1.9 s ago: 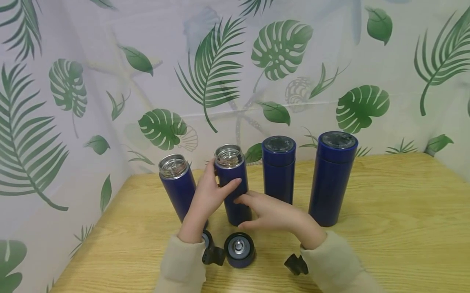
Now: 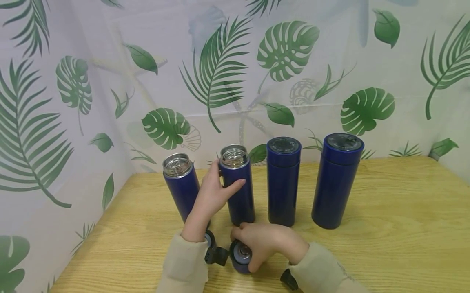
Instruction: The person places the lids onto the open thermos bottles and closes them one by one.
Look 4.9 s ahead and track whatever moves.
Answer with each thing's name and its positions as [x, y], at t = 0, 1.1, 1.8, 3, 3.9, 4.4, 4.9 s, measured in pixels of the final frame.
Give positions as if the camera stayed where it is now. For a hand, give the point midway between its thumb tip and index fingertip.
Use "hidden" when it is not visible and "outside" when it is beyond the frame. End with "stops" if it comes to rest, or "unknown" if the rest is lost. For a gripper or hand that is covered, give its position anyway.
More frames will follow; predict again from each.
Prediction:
blue thermos bottle: [238, 188] [245, 200] [258, 210] [271, 218] [276, 225] stops
blue thermos lid with black top: [243, 255] [276, 187] [293, 177] [289, 173] [278, 174] [275, 178] [275, 179]
left hand: [242, 167] [248, 176] [262, 183] [281, 187] [286, 189] stops
right hand: [248, 246] [274, 182] [288, 169] [291, 166] [275, 169] [271, 174] [271, 172]

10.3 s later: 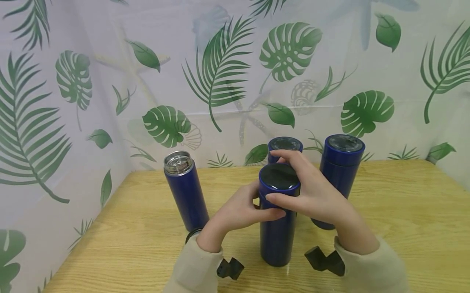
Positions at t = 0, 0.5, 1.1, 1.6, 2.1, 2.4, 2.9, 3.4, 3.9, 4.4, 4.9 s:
blue thermos lid with black top: [280, 181] [280, 182] [278, 171] [280, 174] [284, 177] [283, 175] stops
right hand: [274, 173] [274, 172] [272, 163] [274, 169] [279, 173] [277, 171] stops

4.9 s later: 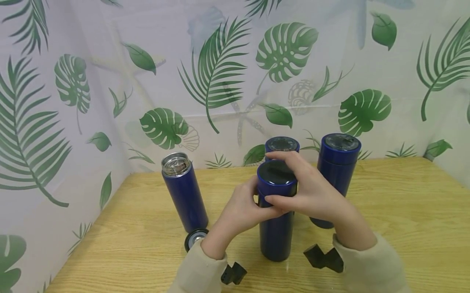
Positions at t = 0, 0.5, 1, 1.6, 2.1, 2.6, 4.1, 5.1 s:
blue thermos bottle: [276, 225] [276, 226] [277, 227] [277, 226] [276, 226] [275, 226] [261, 218] [238, 198]
blue thermos lid with black top: [277, 178] [277, 178] [277, 179] [277, 179] [277, 179] [277, 179] [260, 173] [232, 156]
left hand: [284, 190] [284, 191] [285, 191] [285, 190] [285, 190] [285, 190] [271, 181] [244, 165]

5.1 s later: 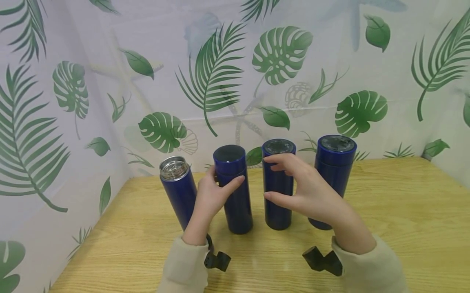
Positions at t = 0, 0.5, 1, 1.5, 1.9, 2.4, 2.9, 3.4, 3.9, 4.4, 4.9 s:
blue thermos bottle: [181, 194] [181, 194] [181, 194] [181, 194] [186, 198] [186, 198] [189, 203] stops
left hand: [242, 168] [238, 166] [230, 159] [191, 152] [189, 157] [190, 162] [196, 167] [200, 168] [198, 167] [195, 170] [175, 173]
right hand: [271, 175] [270, 176] [268, 177] [267, 178] [266, 180] [265, 180] [266, 179] [265, 180] [257, 186] [235, 205] [213, 222]

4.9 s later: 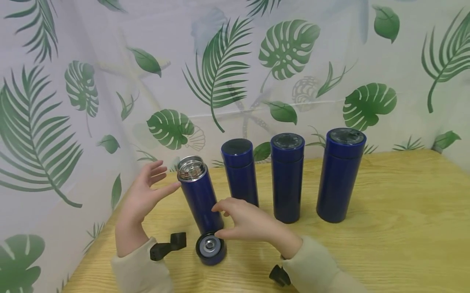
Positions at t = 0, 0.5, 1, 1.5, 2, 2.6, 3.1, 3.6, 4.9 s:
blue thermos bottle: [201, 196] [201, 196] [201, 195] [202, 198] [201, 198] [216, 210] [248, 215] [268, 214] [273, 218]
blue thermos lid with black top: [211, 248] [211, 248] [209, 253] [216, 263] [232, 254] [270, 210] [298, 190] [318, 184] [292, 165]
left hand: [185, 169] [190, 171] [196, 172] [202, 173] [206, 171] [221, 180] [253, 185] [272, 185] [279, 185]
right hand: [223, 216] [215, 231] [217, 245] [227, 253] [240, 246] [271, 209] [284, 189] [299, 180] [282, 162]

